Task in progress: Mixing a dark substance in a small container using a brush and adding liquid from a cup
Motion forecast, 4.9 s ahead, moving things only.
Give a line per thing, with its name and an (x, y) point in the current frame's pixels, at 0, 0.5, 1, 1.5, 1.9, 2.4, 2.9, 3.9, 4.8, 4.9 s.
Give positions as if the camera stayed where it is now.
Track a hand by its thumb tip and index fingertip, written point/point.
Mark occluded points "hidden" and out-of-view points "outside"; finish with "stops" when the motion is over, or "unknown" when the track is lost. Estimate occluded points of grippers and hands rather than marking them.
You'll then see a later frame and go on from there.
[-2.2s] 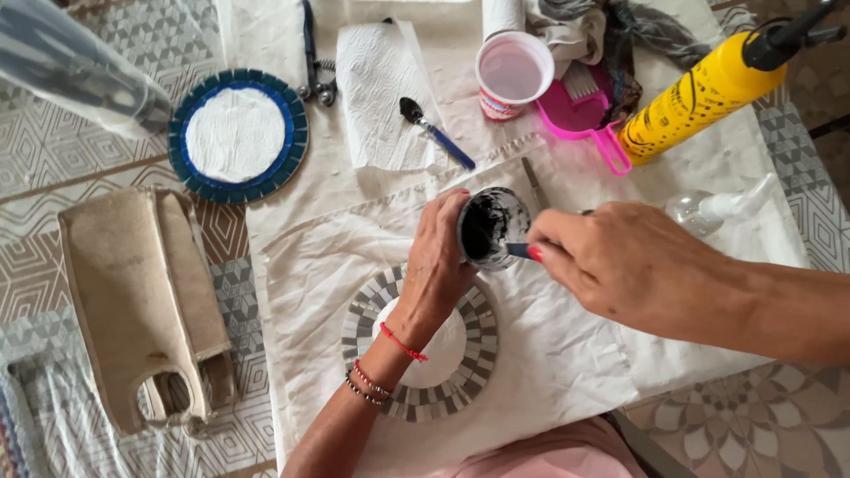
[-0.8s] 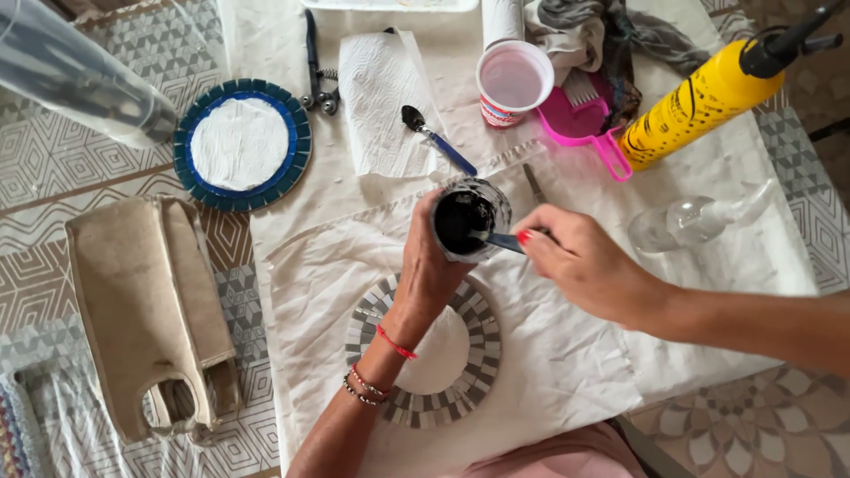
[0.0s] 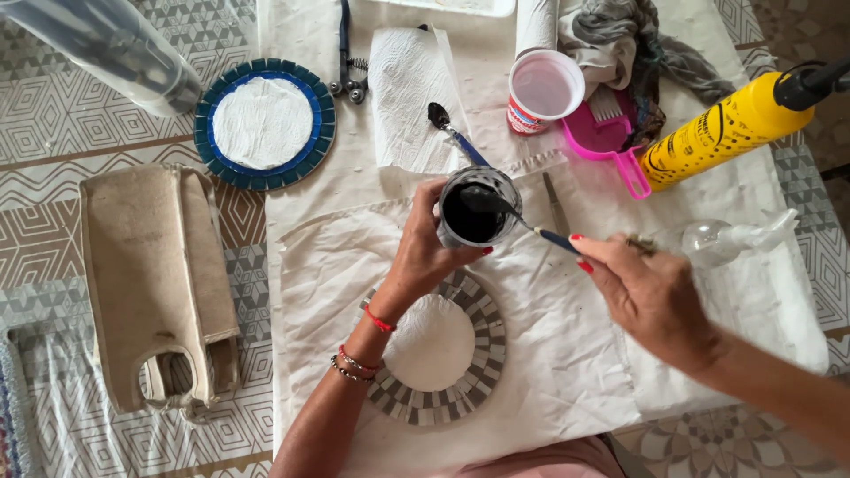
small clear container of black mixture: (478, 207) (453, 209) (467, 218) (469, 211) (474, 216) (471, 215) (475, 218) (484, 217) (509, 235) (496, 234)
large mixing spoon with dark blue handle: (530, 227) (517, 223) (503, 218) (488, 213) (487, 208) (487, 202) (492, 206) (502, 214) (523, 227) (510, 221)
left hand: (488, 247)/(454, 182) (501, 248)/(448, 175) (500, 241)/(462, 172) (501, 235)/(467, 170) (494, 247)/(463, 181) (492, 248)/(469, 182) (499, 244)/(468, 175) (495, 248)/(477, 174) (503, 259)/(493, 195) (498, 261)/(490, 196)
right hand: (583, 262)/(575, 241) (500, 198)/(512, 220) (495, 202)/(515, 217) (494, 214)/(529, 225) (510, 175)/(521, 195) (527, 196)/(529, 206) (509, 184)/(526, 208) (528, 227)/(533, 238) (552, 231)/(559, 243) (556, 233)/(554, 242)

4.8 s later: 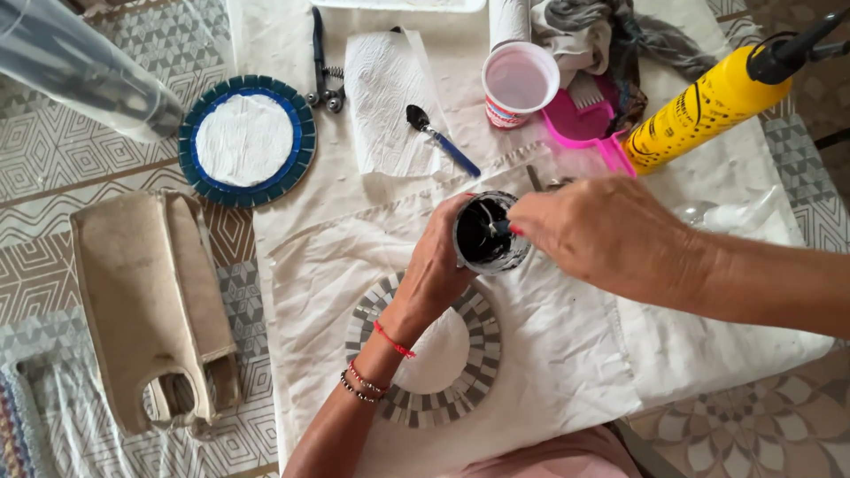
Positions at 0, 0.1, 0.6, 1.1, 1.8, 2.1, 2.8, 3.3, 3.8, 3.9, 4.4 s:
small clear container of black mixture: (491, 234) (479, 234) (488, 233) (473, 240) (490, 233) (498, 233) (494, 230) (458, 232) (462, 225) (459, 226) (466, 218)
large mixing spoon with dark blue handle: (499, 227) (486, 222) (496, 244) (500, 238) (507, 229) (516, 253) (513, 251) (465, 226) (469, 239) (463, 215) (486, 237)
left hand: (489, 258)/(472, 195) (484, 260)/(468, 197) (486, 255)/(467, 194) (479, 260)/(473, 199) (481, 245)/(467, 201) (484, 245)/(470, 204) (489, 248)/(463, 202) (472, 267)/(440, 195) (445, 229)/(437, 185) (452, 234)/(442, 186) (460, 238)/(447, 184)
right hand: (529, 229)/(537, 240) (532, 230)/(531, 239) (513, 253)/(523, 253) (523, 233)/(510, 242) (567, 221)/(541, 227) (576, 257)/(542, 258) (543, 260)/(546, 258) (515, 196)/(509, 222) (528, 224)/(493, 232) (527, 202)/(477, 216) (507, 238)/(496, 246)

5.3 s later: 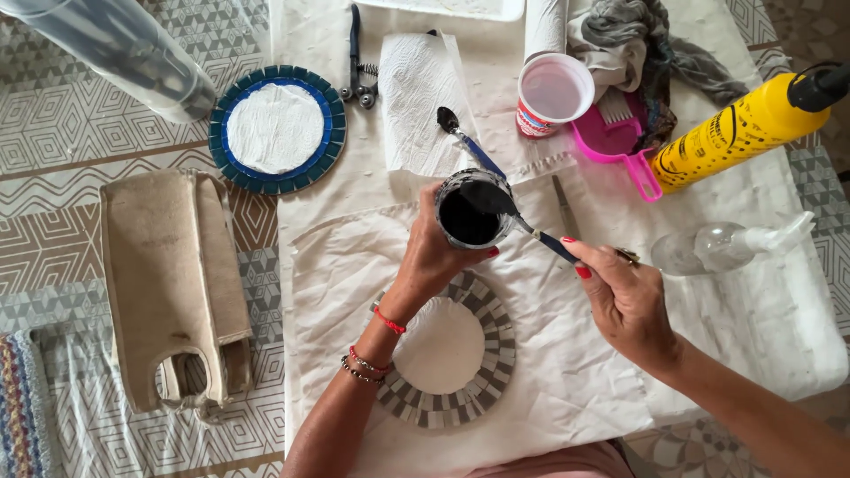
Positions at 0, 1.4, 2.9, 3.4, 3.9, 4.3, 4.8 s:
small clear container of black mixture: (474, 210) (501, 245) (493, 222) (484, 217) (510, 249) (504, 237) (519, 238)
large mixing spoon with dark blue handle: (534, 232) (528, 230) (540, 253) (541, 245) (525, 240) (511, 240) (529, 258)
left hand: (500, 252)/(452, 186) (484, 255)/(504, 211) (494, 254)/(480, 193) (496, 254)/(470, 190) (492, 269)/(509, 210) (488, 268)/(500, 203) (498, 266)/(501, 204)
right hand: (582, 268)/(566, 248) (578, 240)/(537, 237) (597, 268)/(572, 261) (592, 278)/(575, 260) (574, 249)/(556, 260) (557, 255)/(543, 263) (558, 265)/(549, 267)

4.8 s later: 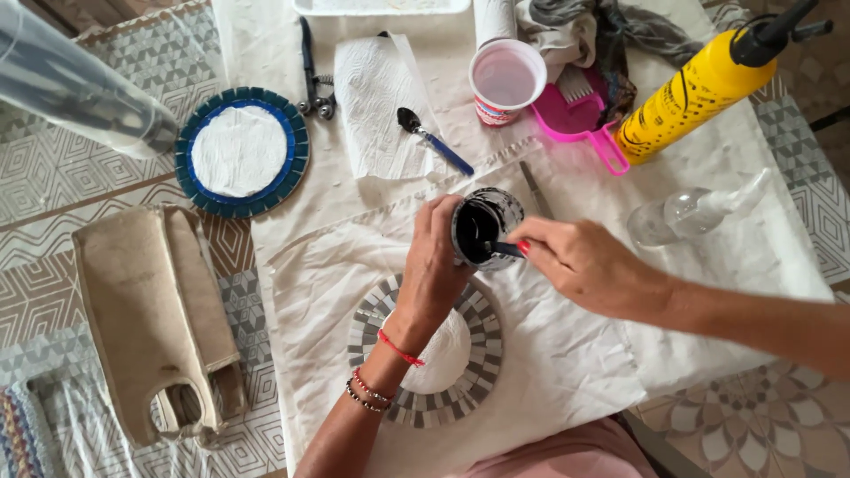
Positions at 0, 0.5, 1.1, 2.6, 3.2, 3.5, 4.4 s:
small clear container of black mixture: (487, 228) (470, 217) (460, 217) (449, 214) (448, 216) (449, 234) (449, 234)
large mixing spoon with dark blue handle: (499, 247) (519, 244) (523, 234) (476, 196) (476, 196) (476, 196) (430, 172)
white plastic cup with red label: (506, 81) (506, 81) (506, 81) (503, 83) (531, 88) (567, 101) (554, 175)
left hand: (470, 259)/(463, 198) (476, 251)/(451, 189) (483, 252)/(443, 197) (469, 239)/(430, 186) (455, 272)/(399, 174) (449, 194)/(443, 137) (431, 140)/(409, 107)
right hand: (524, 251)/(517, 255) (574, 256)/(553, 252) (579, 269)/(562, 252) (475, 113)/(572, 48) (514, 127)/(612, 33) (529, 138)/(657, 37) (532, 220)/(607, 120)

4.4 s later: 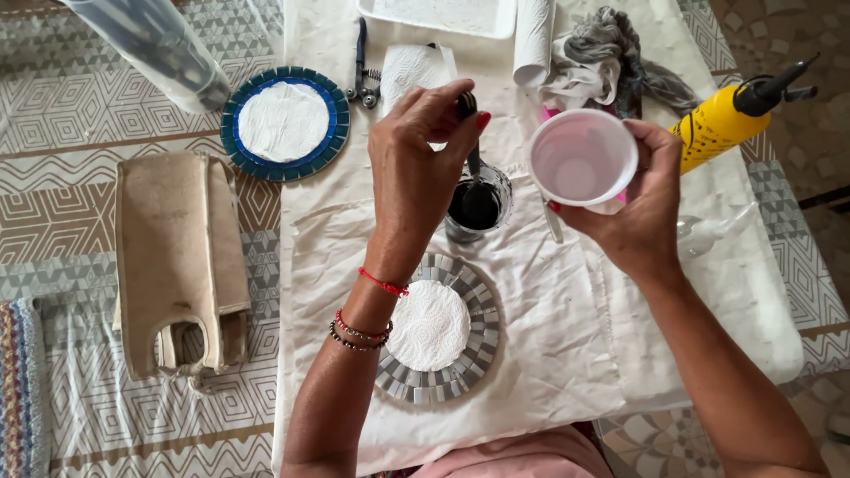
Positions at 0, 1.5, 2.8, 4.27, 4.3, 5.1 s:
large mixing spoon with dark blue handle: (473, 149) (466, 154) (489, 160) (480, 207) (481, 206) (530, 208)
white plastic cup with red label: (583, 159) (539, 163) (535, 120) stops
left hand: (484, 116)/(472, 85) (471, 105)/(456, 81) (520, 157)/(514, 134) (485, 240)/(461, 150) stops
right hand: (553, 205)/(630, 127) (516, 208)/(564, 118) (551, 156)/(585, 78) (483, 215)/(462, 211) (482, 214)/(460, 212) (566, 203)/(557, 200)

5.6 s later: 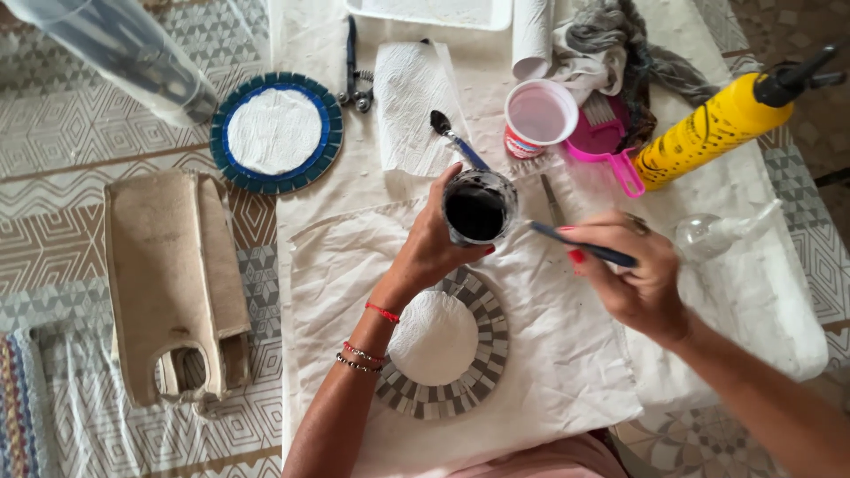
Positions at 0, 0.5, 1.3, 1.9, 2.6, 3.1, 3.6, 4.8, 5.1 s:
large mixing spoon with dark blue handle: (545, 230) (511, 239) (524, 209) (519, 213) (502, 214) (503, 216) (498, 218) (503, 222) (507, 229)
left hand: (493, 249)/(458, 158) (494, 250)/(463, 160) (495, 250)/(464, 164) (497, 249)/(466, 166) (497, 249)/(470, 170) (505, 254)/(479, 173) (478, 257)/(464, 165) (485, 259)/(469, 195) (500, 253)/(465, 200)
right hand: (567, 249)/(564, 230) (525, 252)/(520, 246) (529, 220)/(518, 219) (517, 219)/(517, 220) (492, 227)/(497, 218) (491, 224)/(491, 216) (490, 224)/(484, 216) (504, 233)/(494, 225) (502, 235)/(497, 226)

